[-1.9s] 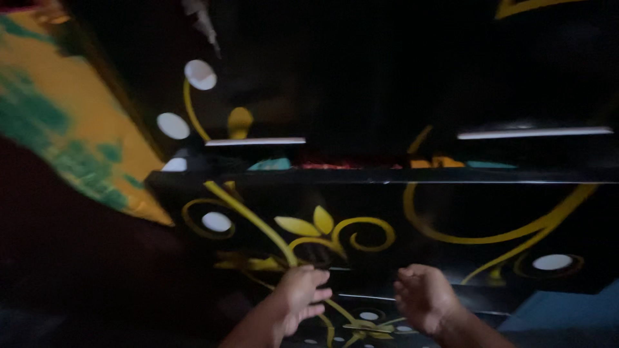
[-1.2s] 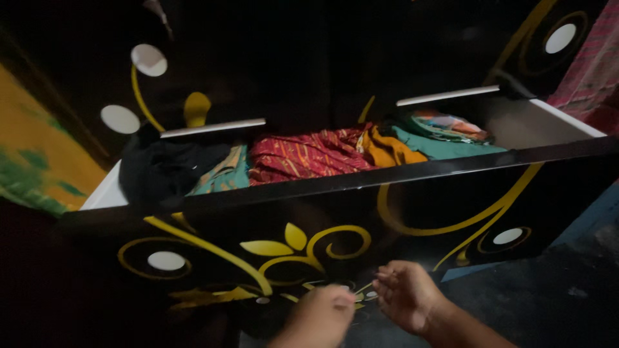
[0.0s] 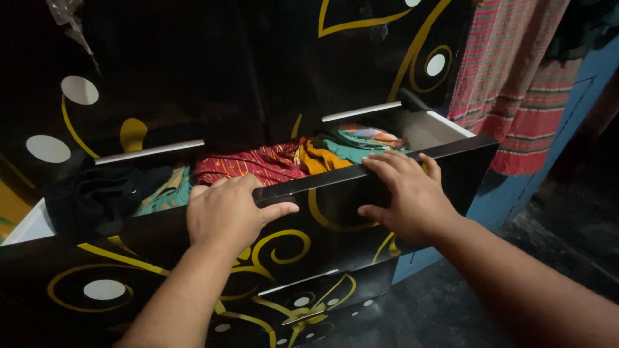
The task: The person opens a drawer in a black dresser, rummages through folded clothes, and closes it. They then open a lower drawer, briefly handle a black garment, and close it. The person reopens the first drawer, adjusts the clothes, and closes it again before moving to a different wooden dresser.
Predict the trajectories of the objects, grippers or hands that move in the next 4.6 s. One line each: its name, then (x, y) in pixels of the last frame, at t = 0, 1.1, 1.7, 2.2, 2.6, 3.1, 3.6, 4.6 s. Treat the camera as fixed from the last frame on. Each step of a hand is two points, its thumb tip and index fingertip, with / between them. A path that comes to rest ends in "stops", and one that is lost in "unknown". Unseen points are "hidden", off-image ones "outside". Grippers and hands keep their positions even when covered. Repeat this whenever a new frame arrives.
black drawer with gold floral pattern: (285, 232) (286, 238) (290, 238) (294, 238) (297, 240) (291, 250) (297, 253) (302, 246)
red patterned garment: (251, 164) (251, 164) (251, 164) (251, 164) (251, 164) (251, 164) (251, 164) (290, 196)
left hand: (301, 212)/(256, 209) (302, 233)/(255, 222) (299, 216)/(259, 204) (296, 237)/(238, 237) (299, 244)/(240, 238) (293, 256)/(237, 246) (300, 244)/(264, 246) (284, 221)/(272, 187)
right hand: (363, 213)/(363, 156) (372, 205)/(367, 177) (341, 210)/(345, 174) (352, 234)/(358, 192) (362, 238)/(369, 198) (365, 248)/(369, 203) (366, 245)/(373, 210) (338, 214)/(304, 151)

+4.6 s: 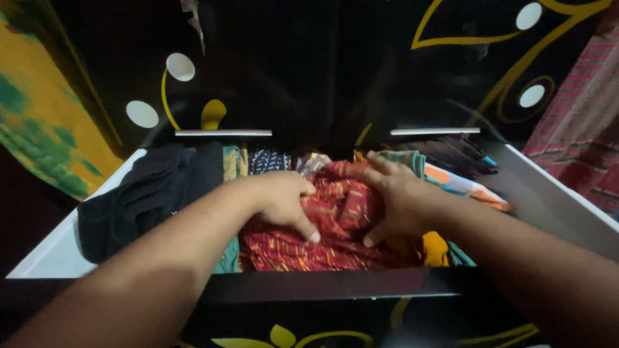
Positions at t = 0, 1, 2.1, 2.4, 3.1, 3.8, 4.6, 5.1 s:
red patterned garment: (327, 220) (322, 222) (329, 225) (335, 218) (337, 208) stops
folded black garment: (150, 193) (150, 193) (150, 193) (150, 193) (176, 182) (198, 197) (199, 199) (213, 201)
left hand: (313, 243)/(306, 199) (303, 191)/(301, 209) (322, 269)/(317, 180) (330, 249)/(323, 172) (257, 148)/(250, 130) (221, 240)/(204, 156) (238, 188)/(215, 152) (267, 177)/(228, 155)
right hand: (374, 248)/(350, 169) (365, 168)/(386, 140) (357, 265)/(326, 188) (385, 233)/(367, 166) (390, 257)/(366, 174) (386, 254)/(358, 174) (386, 259)/(358, 177) (391, 264)/(360, 182)

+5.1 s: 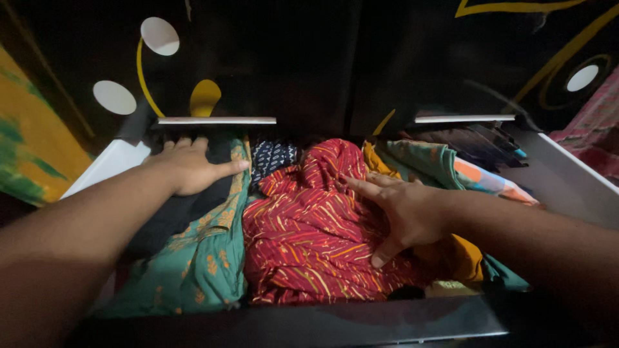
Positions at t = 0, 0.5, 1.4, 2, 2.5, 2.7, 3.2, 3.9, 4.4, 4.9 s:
red patterned garment: (319, 230) (319, 230) (327, 212) (337, 197) (301, 191) (304, 195) (321, 198) (326, 227) (302, 223) (300, 192)
folded black garment: (179, 198) (189, 199) (139, 212) stops
mustard yellow garment: (455, 253) (455, 253) (455, 253) (455, 253) (455, 253) (455, 253) (455, 253) (455, 253) (455, 253) (366, 190)
teal green garment: (430, 166) (430, 166) (445, 193) (440, 192) (410, 197) (413, 193) (398, 163) stops
left hand: (244, 166)/(200, 140) (251, 166)/(206, 133) (339, 251)/(327, 162) (342, 230)/(334, 155) (304, 255)/(334, 208) (336, 251)/(332, 206) (329, 229)/(323, 169) (330, 231)/(305, 149) (318, 233)/(295, 148) (293, 268)/(312, 172)
right hand: (379, 270)/(348, 174) (377, 266)/(352, 171) (450, 230)/(426, 165) (450, 229)/(426, 176) (443, 230)/(423, 234) (450, 232)/(429, 234) (361, 240)/(350, 191) (341, 245)/(326, 176) (340, 258)/(323, 190) (393, 237)/(343, 166)

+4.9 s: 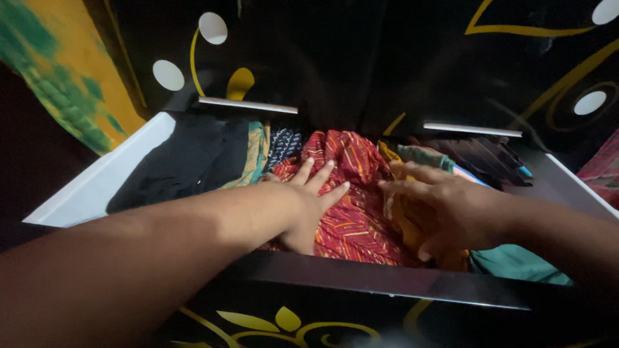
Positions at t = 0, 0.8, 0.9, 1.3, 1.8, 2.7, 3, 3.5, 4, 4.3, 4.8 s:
red patterned garment: (343, 203) (344, 198) (344, 197) (346, 191) (348, 187) (370, 203) (376, 204) (378, 203) (350, 176) (337, 171) (338, 166)
mustard yellow garment: (411, 213) (415, 211) (414, 209) (428, 214) (424, 207) (459, 233) stops
teal green garment: (498, 256) (498, 256) (498, 256) (498, 256) (498, 256) (498, 256) (498, 256) (498, 256) (498, 256) (469, 210) (497, 223)
left hand: (316, 276)/(347, 181) (315, 266)/(347, 185) (322, 264)/(346, 183) (327, 250)/(342, 182) (301, 218)/(348, 185) (364, 252)/(361, 169) (370, 238)/(365, 169) (370, 236)/(364, 164) (402, 265)/(425, 194) (381, 266)/(423, 208) (389, 263)/(427, 206)
right hand: (424, 264)/(380, 181) (422, 265)/(382, 258) (452, 266)/(411, 239) (430, 240)/(422, 200) (425, 252)/(411, 209) (388, 262)/(375, 191) (386, 242)/(381, 188) (415, 238)/(392, 187) (500, 236)/(483, 189) (472, 257)/(459, 205) (495, 244)/(480, 209)

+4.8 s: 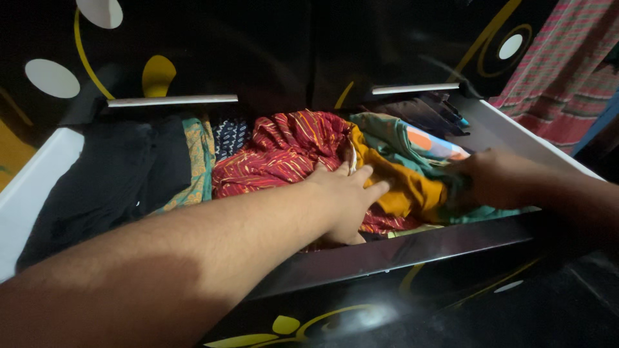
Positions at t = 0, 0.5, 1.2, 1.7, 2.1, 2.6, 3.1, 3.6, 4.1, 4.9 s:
black drawer with gold floral pattern: (329, 290) (329, 290) (329, 290) (329, 290) (329, 290) (329, 290) (329, 290) (329, 290) (329, 290) (310, 222)
red patterned garment: (285, 159) (294, 157) (323, 217) (323, 217) (323, 217) (323, 217) (323, 217) (336, 188) (306, 185) (306, 185)
teal green garment: (450, 189) (383, 120) stops
dark brown and turquoise garment: (427, 115) (427, 115) (421, 122) (430, 121) (420, 117) (416, 122) (431, 119) (431, 119) (431, 119) hidden
orange, white and blue folded cloth: (435, 146) (435, 146) (443, 157) (422, 166) (428, 155) (428, 149) (422, 113) stops
left hand: (359, 248)/(388, 182) (394, 236)/(400, 175) (395, 187)/(413, 138) (403, 178)/(428, 106) (384, 148)/(421, 115) (397, 142)/(412, 123) (408, 185)/(409, 157) (348, 237)/(362, 173) (321, 336)/(326, 220) (287, 224)/(289, 140)
right hand: (459, 207)/(440, 175) (458, 137)/(475, 107) (442, 154)/(429, 115) (436, 162)/(411, 139) (439, 178)/(414, 125) (442, 161)/(414, 132) (437, 186)/(415, 146) (426, 227)/(385, 174) (468, 309)/(376, 227) (377, 199)/(357, 155)

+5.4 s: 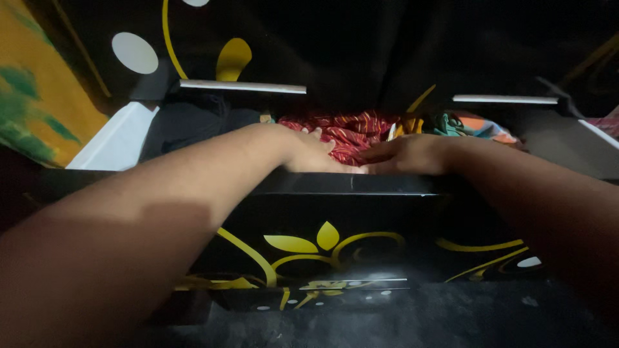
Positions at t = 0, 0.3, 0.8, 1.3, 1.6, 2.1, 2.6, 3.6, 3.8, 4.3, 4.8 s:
black drawer with gold floral pattern: (348, 222) (348, 222) (348, 213) (342, 210) (335, 194) (339, 184) (345, 183) (341, 165) stops
red patterned garment: (343, 138) (339, 132) (308, 124) (308, 124) (308, 124) (308, 124) (308, 124) hidden hidden hidden hidden
left hand: (361, 173)/(332, 140) (362, 168)/(342, 152) (340, 204)/(325, 165) (338, 193)/(316, 165) (321, 170)/(310, 138) (287, 185)/(310, 151) (289, 202)/(313, 161) (272, 169)/(303, 130) (271, 151)/(271, 100) (272, 137)/(271, 97) (271, 143)/(272, 100)
right hand: (361, 171)/(361, 154) (370, 146)/(384, 158) (434, 203)/(427, 174) (424, 188)/(421, 162) (397, 168)/(398, 144) (385, 210)/(417, 154) (380, 220)/(413, 157) (377, 203)/(402, 144) (390, 183)/(412, 132) (403, 182)/(423, 139) (399, 236)/(404, 212)

